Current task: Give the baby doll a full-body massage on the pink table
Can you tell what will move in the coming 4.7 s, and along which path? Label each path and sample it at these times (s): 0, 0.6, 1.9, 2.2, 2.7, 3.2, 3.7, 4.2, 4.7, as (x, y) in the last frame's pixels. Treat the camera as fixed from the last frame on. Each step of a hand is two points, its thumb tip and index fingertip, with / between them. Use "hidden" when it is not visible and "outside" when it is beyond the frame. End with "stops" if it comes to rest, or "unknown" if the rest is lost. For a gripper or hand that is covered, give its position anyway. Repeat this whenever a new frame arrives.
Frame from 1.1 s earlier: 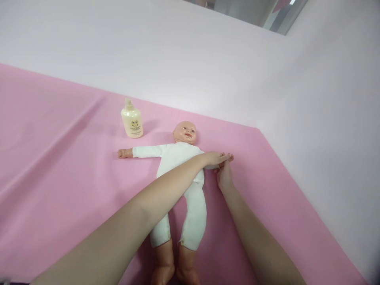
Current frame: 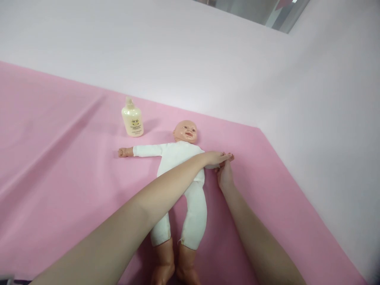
left hand: (235, 154)/(227, 167) (235, 155)/(226, 168) (235, 156)/(226, 167) (235, 155)/(226, 167) (233, 155)/(226, 167) (235, 155)/(225, 167) (227, 153)/(230, 162) stops

